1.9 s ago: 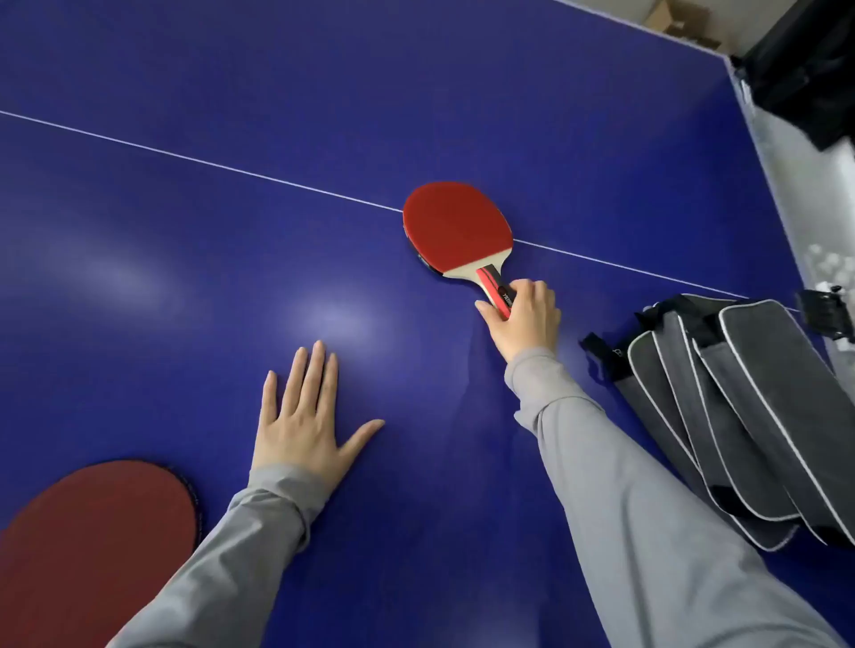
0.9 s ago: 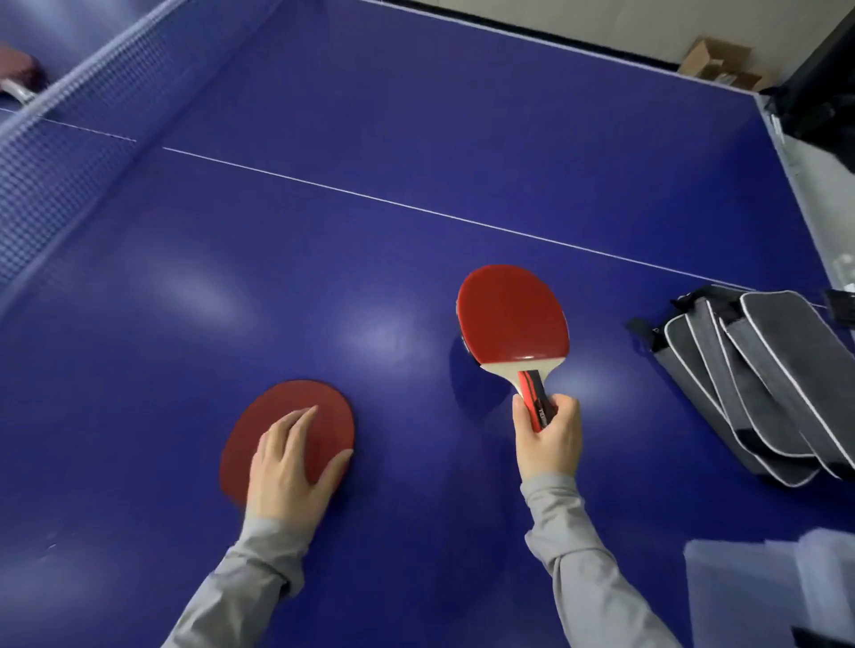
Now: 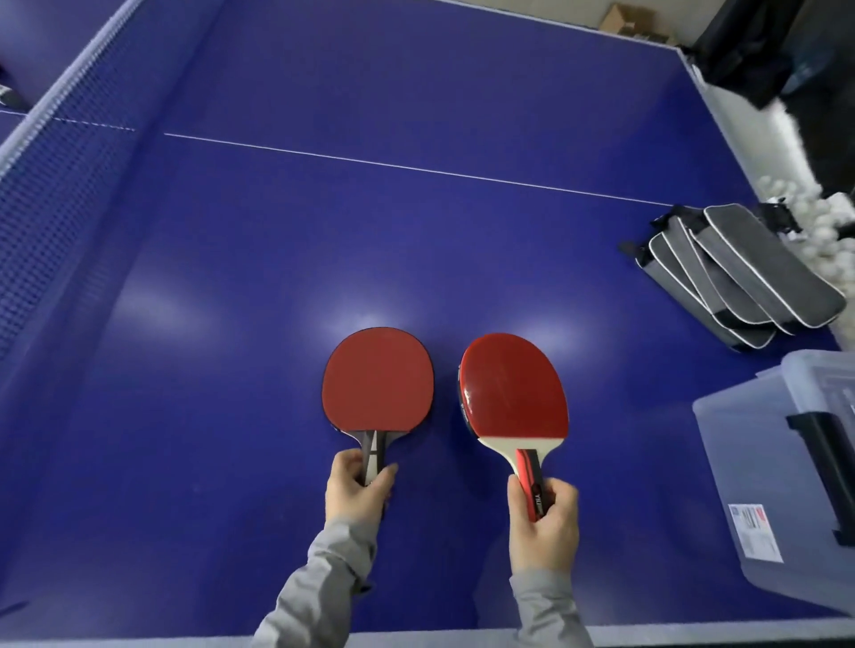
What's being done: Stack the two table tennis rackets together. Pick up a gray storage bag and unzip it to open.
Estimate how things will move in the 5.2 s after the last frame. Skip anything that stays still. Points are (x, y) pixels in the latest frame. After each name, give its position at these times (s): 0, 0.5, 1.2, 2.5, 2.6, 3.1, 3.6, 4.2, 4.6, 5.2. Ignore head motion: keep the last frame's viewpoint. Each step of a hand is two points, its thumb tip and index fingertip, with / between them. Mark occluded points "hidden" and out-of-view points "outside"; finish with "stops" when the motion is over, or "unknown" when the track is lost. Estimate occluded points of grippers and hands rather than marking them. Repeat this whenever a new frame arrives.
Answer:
glossy red racket with red-and-black handle: (516, 401) (450, 411) (391, 419) (374, 418) (346, 414) (101, 422) (65, 434) (74, 433) stops
matte red racket with black handle: (378, 393) (373, 415) hidden hidden hidden hidden hidden (160, 392) (145, 398) (145, 398)
left hand: (392, 467)/(373, 462) (398, 493)/(389, 483) (389, 497)/(391, 494) (373, 516)/(369, 520) (350, 514)/(345, 516) (101, 524)/(92, 522) (57, 542)/(35, 533) (76, 537)/(18, 516) (206, 492)/(196, 425) (510, 510)/(500, 434)
right hand: (512, 479)/(533, 488) (447, 488)/(472, 495) (370, 530)/(398, 502) (499, 507)/(514, 476) (491, 506)/(507, 472) (363, 488)/(388, 450) (328, 493)/(355, 456) (342, 502)/(370, 464) (364, 500)/(402, 457) (604, 572)/(638, 518)

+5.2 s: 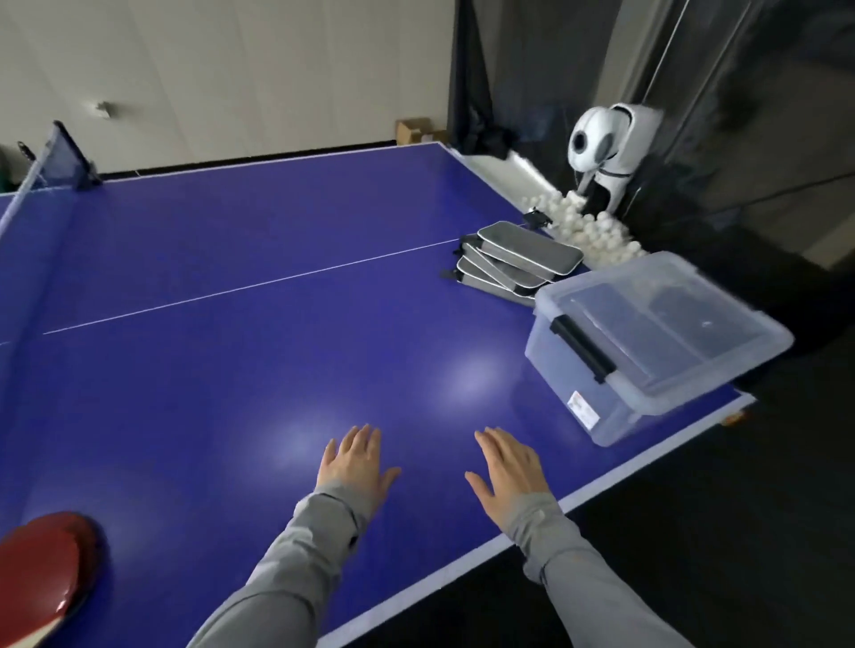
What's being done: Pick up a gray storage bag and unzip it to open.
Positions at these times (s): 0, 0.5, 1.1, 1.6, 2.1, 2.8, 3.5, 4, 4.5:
gray zippered storage bag with white piping: (529, 247) (529, 247) (529, 247) (529, 247) (529, 247) (529, 245) (529, 227) (463, 361) (395, 427)
left hand: (397, 459)/(375, 417) (582, 367)/(554, 330) (590, 292)/(555, 272) (578, 289)/(534, 281) (588, 283)/(538, 289) (597, 269)/(540, 290) (533, 276)/(506, 278) (419, 360)/(391, 373) (373, 409)/(338, 397)
right hand: (467, 464)/(478, 423) (667, 404)/(670, 369) (660, 290)/(661, 269) (603, 245)/(599, 232) (557, 251)/(562, 245) (552, 241)/(556, 227) (563, 226)/(569, 207) (517, 358)/(529, 321) (420, 351)/(409, 336)

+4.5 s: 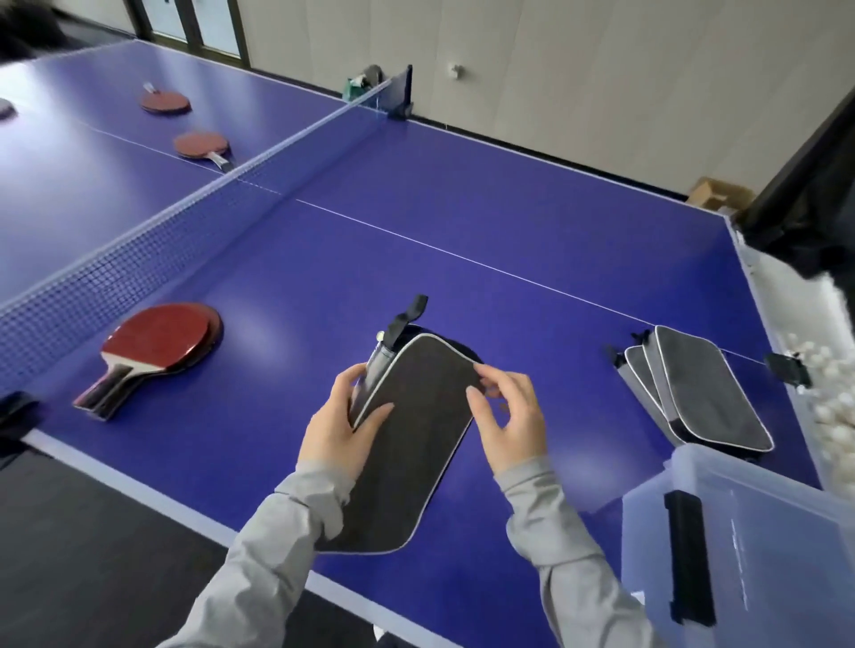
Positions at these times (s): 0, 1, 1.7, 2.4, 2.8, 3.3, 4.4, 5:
gray zippered storage bag with white piping: (398, 438) (297, 329) (303, 340) (313, 352) (328, 333) (326, 312) (333, 315) (356, 384)
left hand: (389, 405)/(369, 371) (311, 333)/(317, 296) (291, 303)/(282, 275) (296, 287)/(296, 284) (301, 275)/(293, 270) (287, 272)/(268, 275) (294, 298)/(275, 310) (334, 336)/(320, 333)
right hand: (470, 392)/(471, 370) (350, 285)/(352, 289) (424, 304)/(426, 307) (424, 323)/(421, 322) (415, 353)/(413, 352) (403, 396)/(403, 391) (325, 401)/(332, 405) (404, 404)/(400, 397)

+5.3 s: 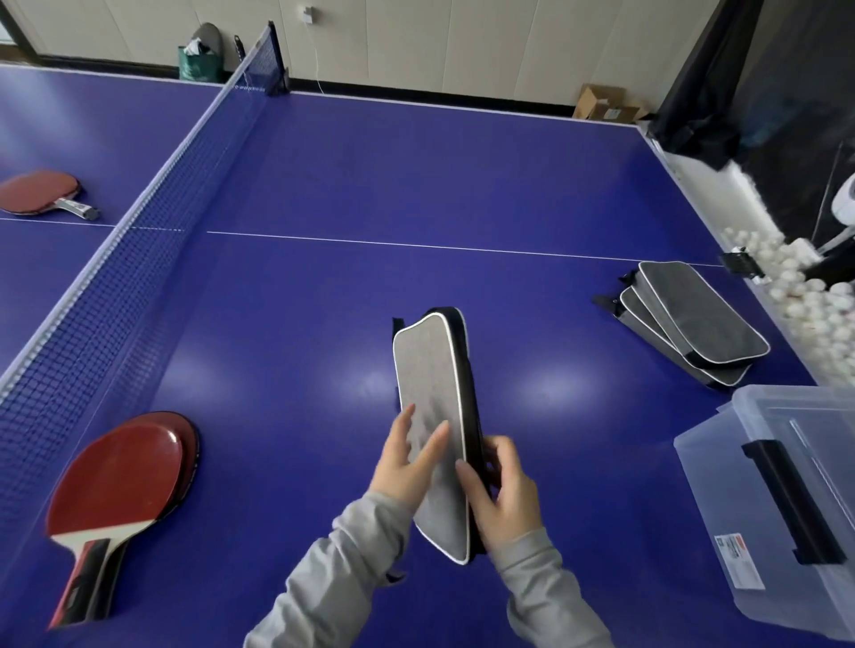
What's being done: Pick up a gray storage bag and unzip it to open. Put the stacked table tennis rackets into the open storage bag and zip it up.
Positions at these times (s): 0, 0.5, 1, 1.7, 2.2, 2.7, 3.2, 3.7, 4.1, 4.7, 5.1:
glossy red racket with red-and-black handle: (112, 494) (112, 494) (112, 494) (112, 494) (112, 494) (112, 494) (120, 491) (122, 489) (162, 464) (440, 446) (478, 460)
matte red racket with black handle: (184, 460) (184, 460) (184, 460) (184, 460) (184, 460) (184, 460) (195, 450) (198, 451) (236, 425) (484, 405) hidden
gray zippered storage bag with white piping: (437, 430) (429, 461) (429, 483) (419, 477) stops
left hand: (446, 425)/(416, 399) (426, 441)/(412, 421) (306, 477)/(303, 460) (406, 533)/(371, 460) (397, 533)/(370, 459) (305, 516)/(282, 469) (138, 571)/(76, 574) (131, 559)/(104, 576) (175, 531)/(154, 549) (448, 516)/(431, 525) (492, 524)/(474, 532)
right hand: (455, 465)/(466, 454) (457, 468)/(450, 462) (560, 492)/(551, 487) (471, 521)/(473, 468) (476, 521)/(475, 468) (458, 514)/(475, 462) (475, 512)/(499, 466) (492, 523)/(519, 479) (505, 514)/(532, 474) (563, 521)/(581, 478) (570, 527)/(582, 483)

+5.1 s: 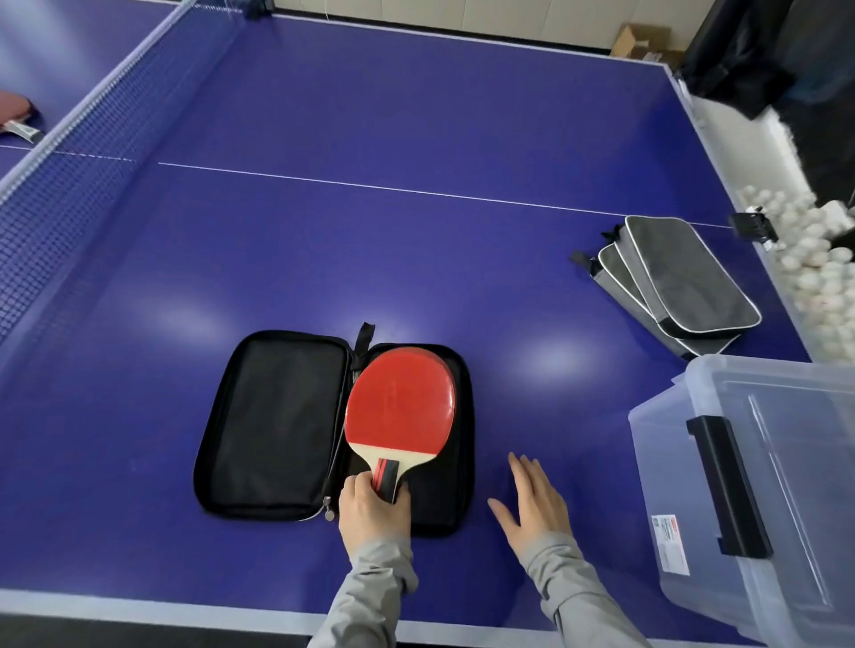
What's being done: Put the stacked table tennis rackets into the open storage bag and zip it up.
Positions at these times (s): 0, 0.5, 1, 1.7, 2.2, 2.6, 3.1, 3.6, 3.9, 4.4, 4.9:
gray zippered storage bag with white piping: (335, 430) (335, 430) (335, 430) (335, 430) (342, 429) (374, 426) (402, 423) (415, 434) (416, 436) (429, 436) (395, 355)
left hand: (405, 482)/(384, 489) (416, 480)/(393, 484) (422, 531)/(391, 474) (322, 493)/(287, 458) (205, 488)/(199, 469) (300, 503)/(293, 469) (344, 460)/(339, 442) (372, 416)/(347, 405) (384, 413)/(361, 408) (393, 415)/(375, 396) (362, 352)/(318, 355)
right hand: (491, 492)/(514, 448) (483, 485)/(504, 444) (476, 488)/(498, 449) (469, 496)/(489, 458) (467, 498)/(479, 463) (446, 457)/(462, 426) (435, 428)/(451, 434) (457, 446)/(477, 440) (459, 447)/(473, 430) (479, 442)/(489, 416) (469, 446)/(488, 441)

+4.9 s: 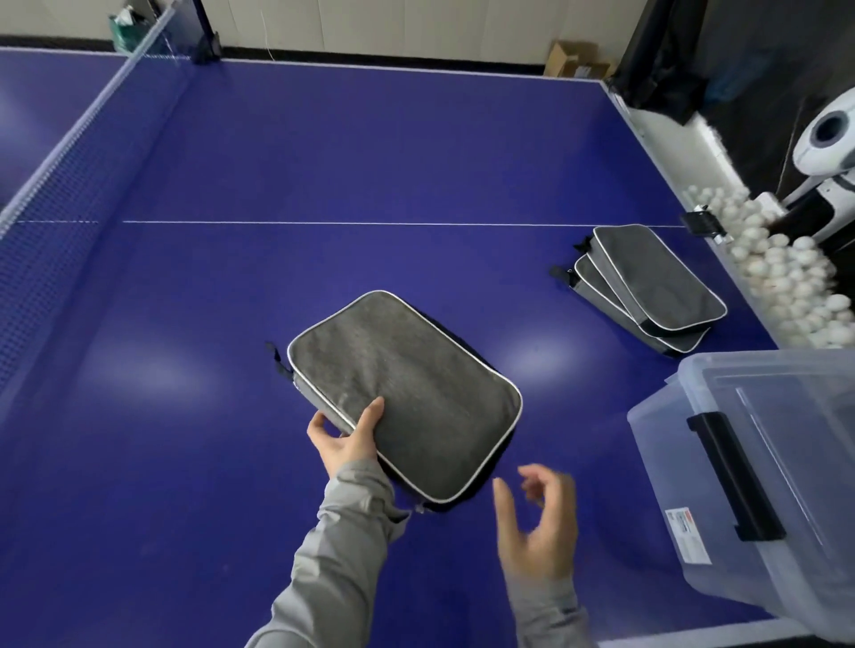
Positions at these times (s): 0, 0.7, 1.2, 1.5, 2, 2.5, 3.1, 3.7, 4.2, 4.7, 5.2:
gray zippered storage bag with white piping: (405, 393) (386, 379) (388, 385) (389, 395) (393, 414) (407, 439) (398, 458) (415, 479) (424, 484) (396, 471) (202, 522)
left hand: (376, 397)/(331, 406) (367, 385)/(321, 407) (356, 388)/(312, 400) (350, 397)/(309, 399) (346, 416)/(325, 390) (366, 452)/(347, 390) (374, 470)/(367, 392) (402, 476)/(418, 404) (410, 485)/(406, 414) (362, 494)/(334, 440) (145, 545)/(136, 498)
right hand: (502, 479)/(517, 470) (450, 483)/(451, 494) (499, 458)/(503, 474) (525, 425)/(532, 435) (498, 405)/(507, 408) (498, 386)/(502, 386) (525, 367)/(527, 363) (502, 378)/(503, 374) (509, 380)/(523, 348) (453, 453)/(458, 415) (252, 492)/(270, 449)

